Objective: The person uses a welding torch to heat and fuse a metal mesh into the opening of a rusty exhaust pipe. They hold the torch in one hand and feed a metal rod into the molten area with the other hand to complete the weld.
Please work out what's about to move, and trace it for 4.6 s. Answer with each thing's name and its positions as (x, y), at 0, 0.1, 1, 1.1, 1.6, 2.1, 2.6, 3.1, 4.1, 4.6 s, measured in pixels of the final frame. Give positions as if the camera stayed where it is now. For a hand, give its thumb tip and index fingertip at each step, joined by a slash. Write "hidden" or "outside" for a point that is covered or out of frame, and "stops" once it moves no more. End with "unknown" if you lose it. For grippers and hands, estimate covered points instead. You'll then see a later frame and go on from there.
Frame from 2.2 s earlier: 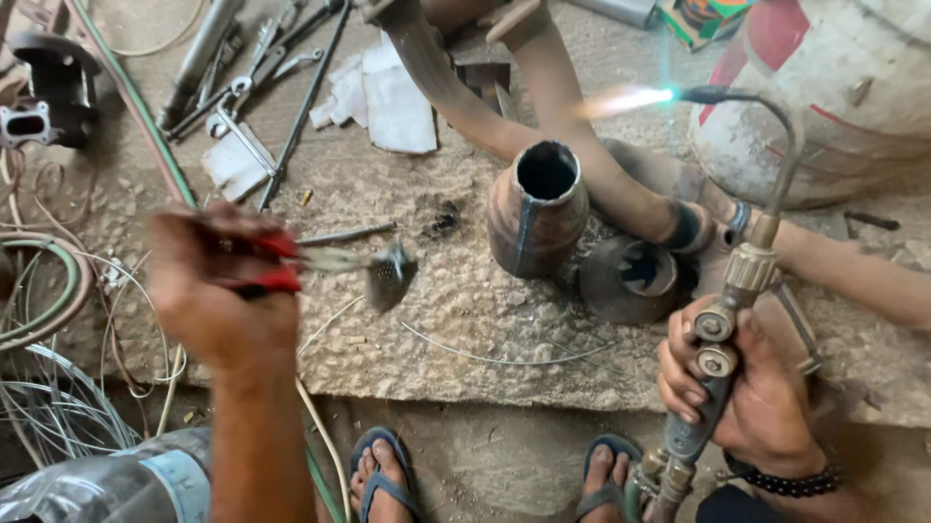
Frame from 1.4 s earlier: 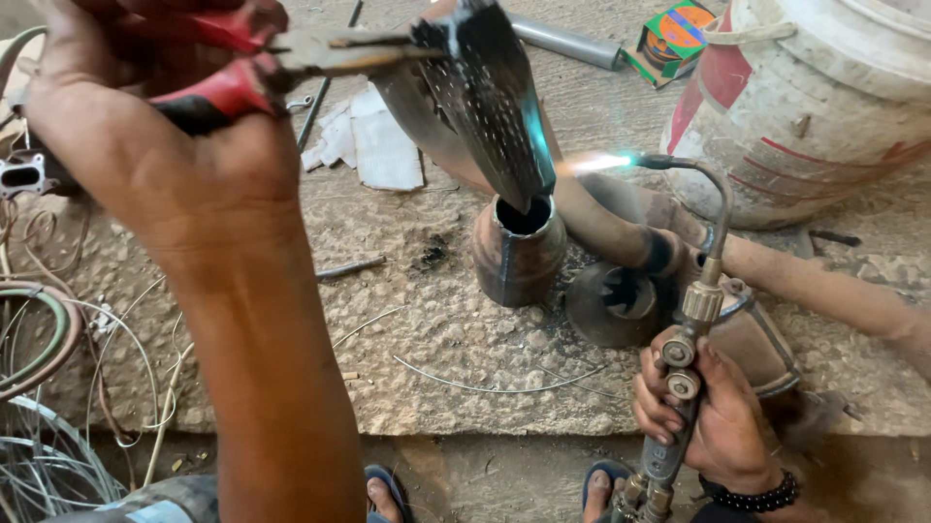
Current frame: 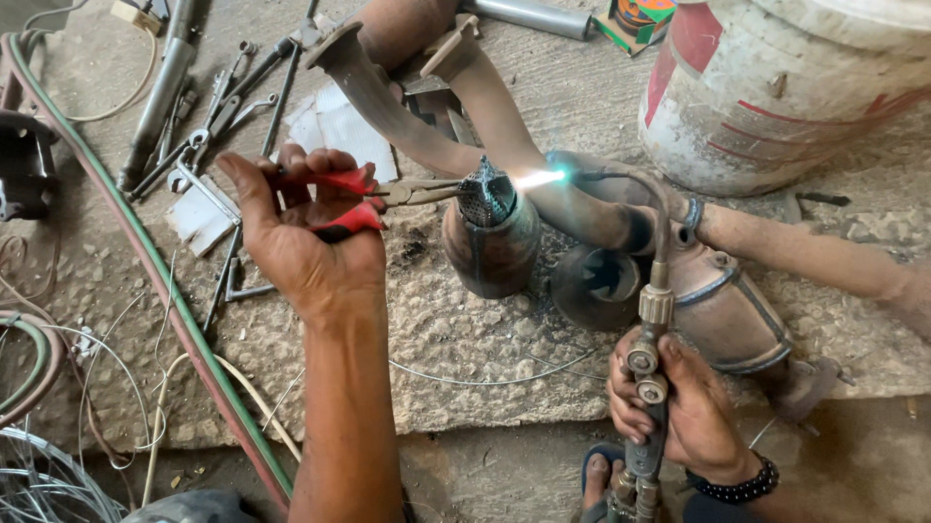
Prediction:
gas welding torch: (656, 307) (653, 309) (630, 323) (631, 323) (624, 326) (623, 322) (622, 323) (623, 323) (676, 305) (638, 333)
red-handled pliers: (361, 199) (365, 203) (370, 209) (371, 208) (375, 213) (375, 213) (377, 215) (381, 217) (370, 218) (369, 222)
left hand: (227, 158)/(264, 167) (232, 162)/(266, 174) (241, 172)/(267, 182) (240, 174)/(269, 183) (245, 187)/(271, 185) (248, 189)/(270, 191) (253, 190)/(278, 194) (260, 196)/(283, 197) (247, 196)/(273, 199) (245, 202)/(279, 204)
right hand: (662, 343)/(623, 361) (660, 346)/(619, 364) (631, 371)/(602, 371) (629, 372)/(604, 378) (624, 375)/(598, 374) (624, 371)/(597, 364) (623, 373)/(597, 372) (623, 372)/(599, 371) (667, 350)/(641, 367) (631, 383)/(609, 381)

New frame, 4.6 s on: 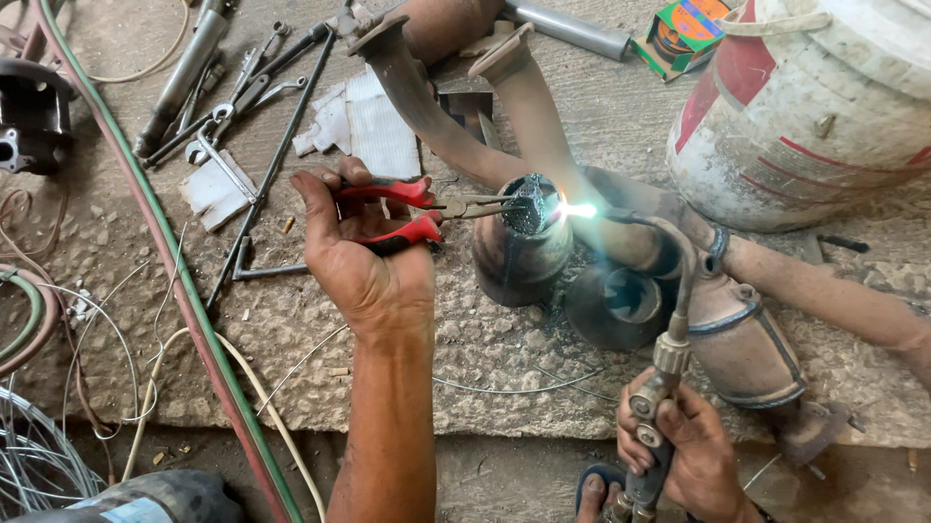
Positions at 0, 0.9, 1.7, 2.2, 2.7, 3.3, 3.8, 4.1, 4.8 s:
gas welding torch: (671, 354) (643, 371) (644, 374) (610, 390) (608, 385) (607, 385) (692, 366) stops
right hand: (662, 404)/(635, 399) (633, 418)/(614, 397) (623, 419)/(620, 413) (596, 415)/(634, 419) (593, 409)/(632, 415) (595, 412)/(627, 413) (683, 421)/(678, 423) (695, 419)/(692, 427) (686, 419)/(685, 432)

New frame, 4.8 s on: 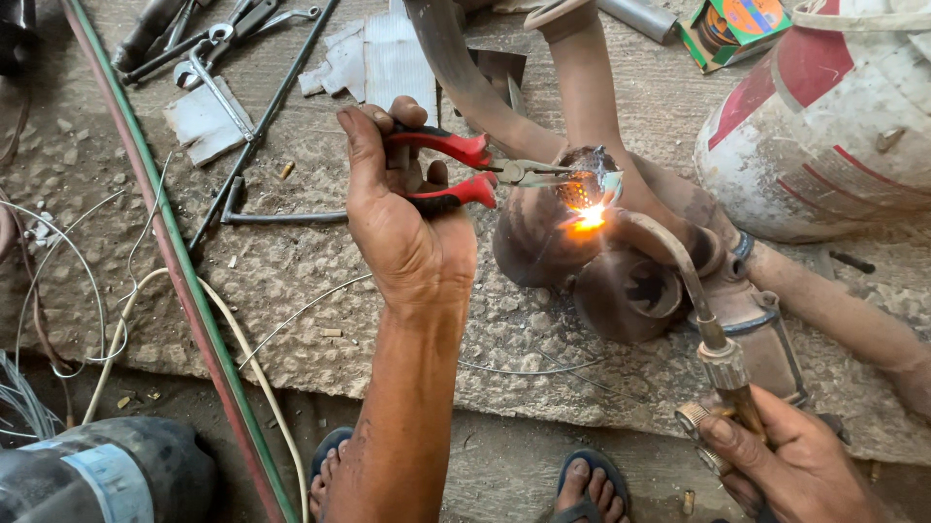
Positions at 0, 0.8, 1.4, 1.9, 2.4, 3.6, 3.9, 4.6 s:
gas welding torch: (723, 365) (721, 363) (720, 364) (721, 366) (717, 365) (714, 364) (719, 363) (812, 339)
right hand: (706, 420)/(701, 432) (705, 419)/(697, 422) (711, 421)/(690, 418) (707, 421)/(693, 422) (706, 421)/(694, 421) (704, 417)/(689, 417) (703, 421)/(683, 412) (780, 422)/(762, 407)

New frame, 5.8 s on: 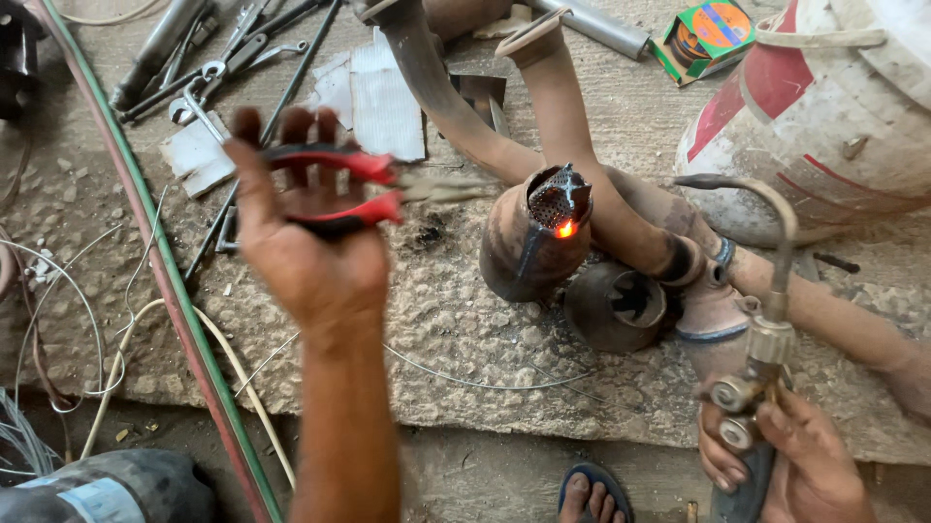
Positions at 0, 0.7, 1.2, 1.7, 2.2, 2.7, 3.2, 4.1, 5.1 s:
gas welding torch: (770, 343) (730, 385) (673, 382) (684, 384) (792, 425) (826, 337) (771, 343) (715, 347) (705, 347)
red-handled pliers: (375, 189) (306, 268) (300, 273) (294, 278) (289, 286) stops
thin metal filler rod: (279, 350) (279, 350) (279, 350) (279, 350) (260, 344) (315, 326) hidden (922, 401) (788, 358)
left hand: (235, 154)/(253, 122) (342, 274)/(306, 243) (320, 255)/(310, 233) (292, 302)/(278, 273) (292, 342)/(288, 322) (286, 328)/(292, 322) (279, 349)/(309, 347) (541, 395)/(529, 375) (542, 386)/(536, 376)
right hand: (760, 407)/(700, 388) (714, 453)/(672, 419) (668, 447)/(633, 428) (677, 445)/(640, 414) (799, 441)/(791, 437) (826, 396)/(746, 393) (779, 414)/(733, 430) (717, 398)/(679, 434) (707, 404)/(669, 427)

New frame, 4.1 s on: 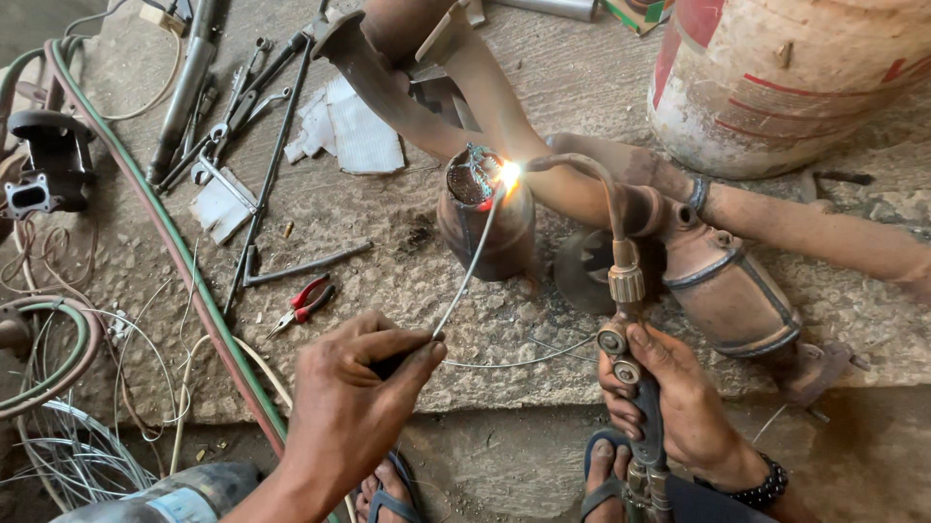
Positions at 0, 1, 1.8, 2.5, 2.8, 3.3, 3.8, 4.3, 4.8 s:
thin metal filler rod: (471, 266) (470, 266) (467, 263) (470, 263) (466, 262) (461, 264) (457, 270) stops
right hand: (631, 330)/(607, 371) (626, 339)/(600, 366) (624, 333)/(603, 357) (626, 335)/(595, 347) (626, 342)/(602, 355) (622, 337)/(596, 350) stops

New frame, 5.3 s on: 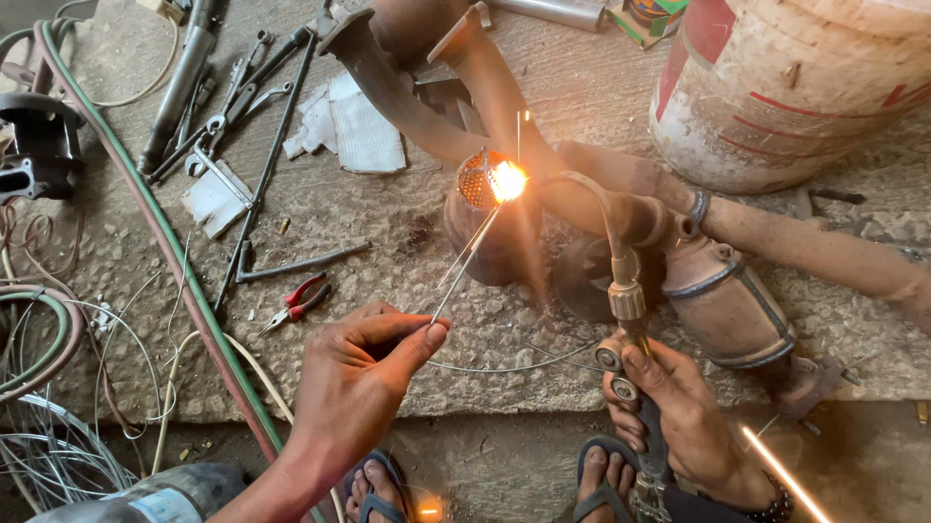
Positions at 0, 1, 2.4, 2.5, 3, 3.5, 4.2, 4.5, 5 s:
gas welding torch: (627, 301) (628, 302) (665, 305) (655, 304) (646, 282) (645, 281) stops
thin metal filler rod: (465, 266) (465, 263) (428, 295) (439, 289) (472, 278) (464, 277) (454, 275) stops
left hand: (443, 330)/(450, 325) (444, 324)/(448, 333) (371, 380)/(381, 379) (389, 381)/(394, 380) (435, 352)/(439, 371) (430, 344)/(435, 345) (421, 340)/(429, 337) stops
right hand: (628, 352)/(604, 366) (629, 352)/(602, 355) (686, 350)/(652, 381) (679, 347)/(643, 375) (672, 320)/(652, 361) (671, 315)/(664, 367) (680, 320)/(664, 360) (673, 318)/(665, 354) (677, 317)/(663, 352)

